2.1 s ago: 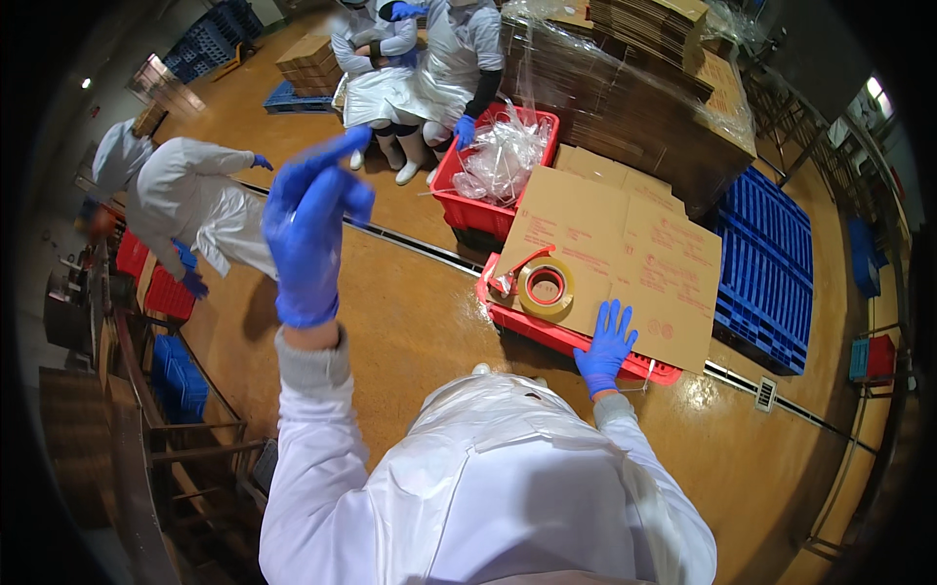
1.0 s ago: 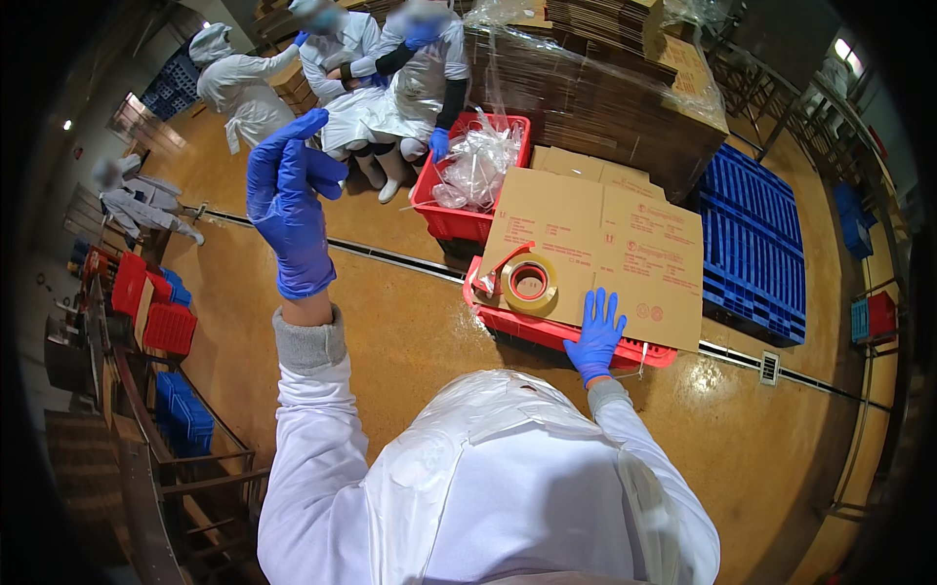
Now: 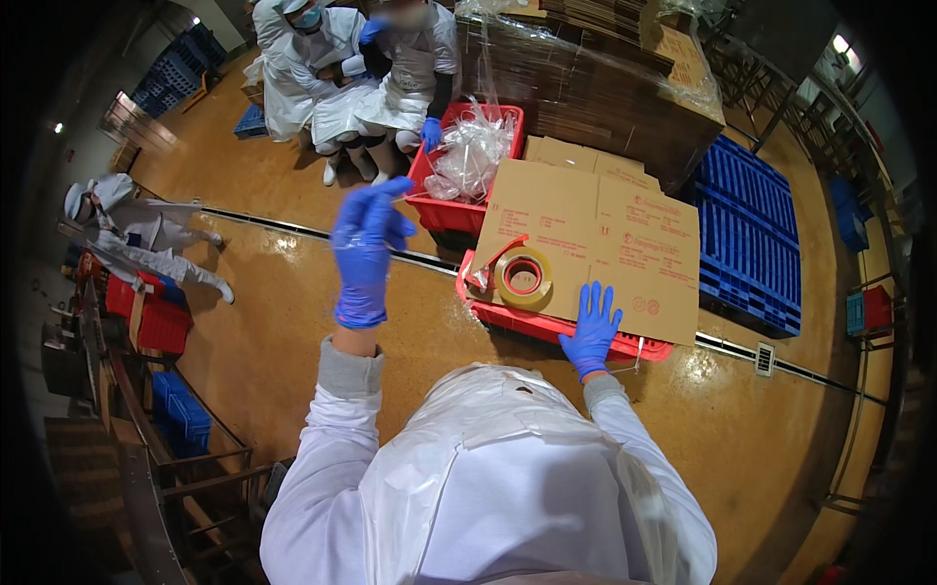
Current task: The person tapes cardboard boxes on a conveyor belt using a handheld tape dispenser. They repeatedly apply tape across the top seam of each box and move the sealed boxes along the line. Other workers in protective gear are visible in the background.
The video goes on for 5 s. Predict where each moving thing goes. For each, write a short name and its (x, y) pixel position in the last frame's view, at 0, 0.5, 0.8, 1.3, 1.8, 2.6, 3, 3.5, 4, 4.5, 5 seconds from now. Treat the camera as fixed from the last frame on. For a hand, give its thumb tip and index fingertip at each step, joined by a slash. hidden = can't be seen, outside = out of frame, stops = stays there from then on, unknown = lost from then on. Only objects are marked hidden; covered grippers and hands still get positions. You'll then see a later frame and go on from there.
red tape dispenser with clear tape roll: (517, 275) (517, 275) (517, 275) (517, 275) (517, 275) (517, 275) (517, 275) (518, 276) (461, 253) (535, 211) (525, 253)
left hand: (394, 197)/(403, 189) (527, 259)/(513, 238) (499, 250)/(486, 236) (403, 176)/(405, 163) (340, 109)/(330, 56) (274, 120)/(229, 81) (392, 193)/(366, 198) (519, 274)/(496, 262) (476, 254)/(479, 258) (543, 189)/(557, 187) (535, 250)/(544, 247)

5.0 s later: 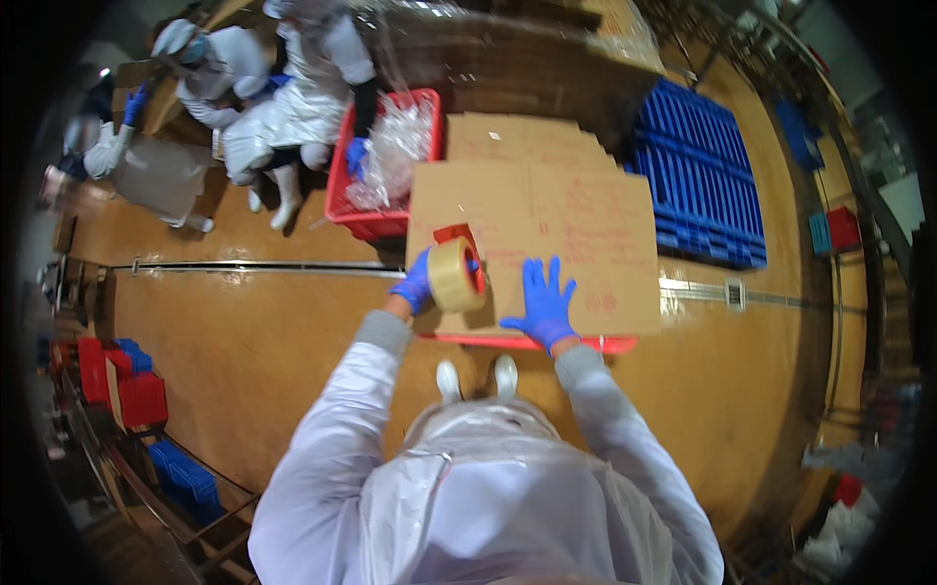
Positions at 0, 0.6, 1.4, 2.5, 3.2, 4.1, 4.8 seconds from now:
red tape dispenser with clear tape roll: (455, 271) (421, 272) (253, 371) (419, 333) (392, 445) (351, 483) (392, 453)
flattened cardboard box with red print: (533, 246) (527, 241) (391, 264) (504, 290) hidden hidden hidden
red perforated plastic crate: (520, 342) (520, 342) (520, 342) (520, 342) (520, 342) (520, 342) (532, 266)
left hand: (466, 262)/(475, 256) (429, 274)/(433, 270) (241, 347)/(249, 319) (432, 333)/(436, 320) (410, 441)/(394, 418) (354, 480)/(360, 439) (410, 463)/(397, 415)
right hand: (501, 322)/(530, 261) (636, 297)/(639, 296) (485, 360)/(454, 295) (489, 375)/(476, 326) (454, 325)/(437, 283) (258, 536)/(261, 487) (601, 334)/(609, 352)

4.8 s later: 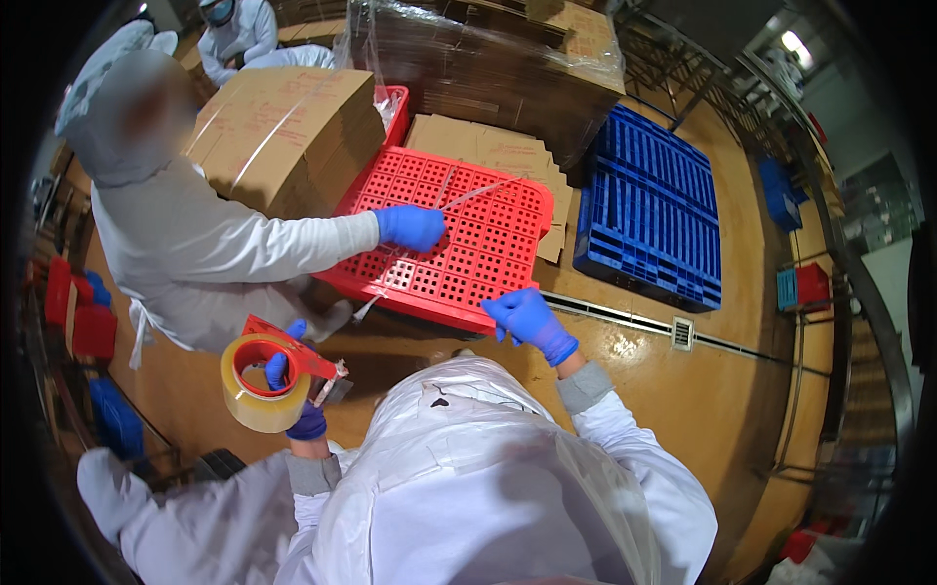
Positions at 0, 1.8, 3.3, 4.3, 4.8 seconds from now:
red tape dispenser with clear tape roll: (274, 376) (300, 406) (312, 217) stops
red perforated plastic crate: (439, 237) (461, 323) stops
strapped bundle of flattened cardboard boxes: (286, 139) (286, 139) (443, 203) (450, 202) (421, 199)
left hand: (272, 368)/(279, 329) (288, 393)/(267, 368) (218, 1)/outside (294, 203)/(308, 202) (242, 73)/(229, 55)
right hand: (482, 304)/(491, 328) (349, 44)/(361, 21) (550, 193)/(569, 176) (602, 340)/(604, 327) (642, 322)/(639, 311)

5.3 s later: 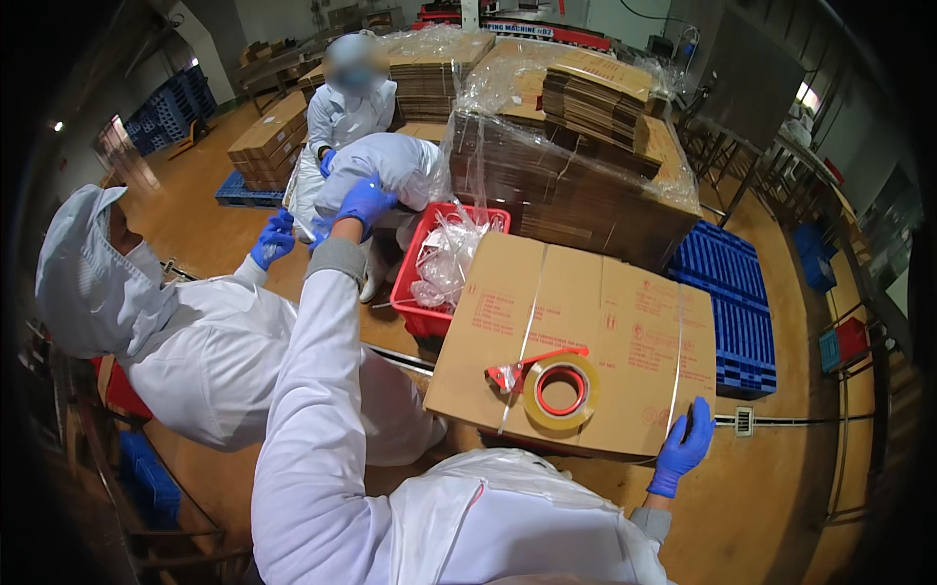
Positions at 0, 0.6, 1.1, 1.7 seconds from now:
left hand: (396, 206)/(382, 183) (395, 130)/(375, 106) (395, 126)/(379, 90) (370, 153)/(374, 145)

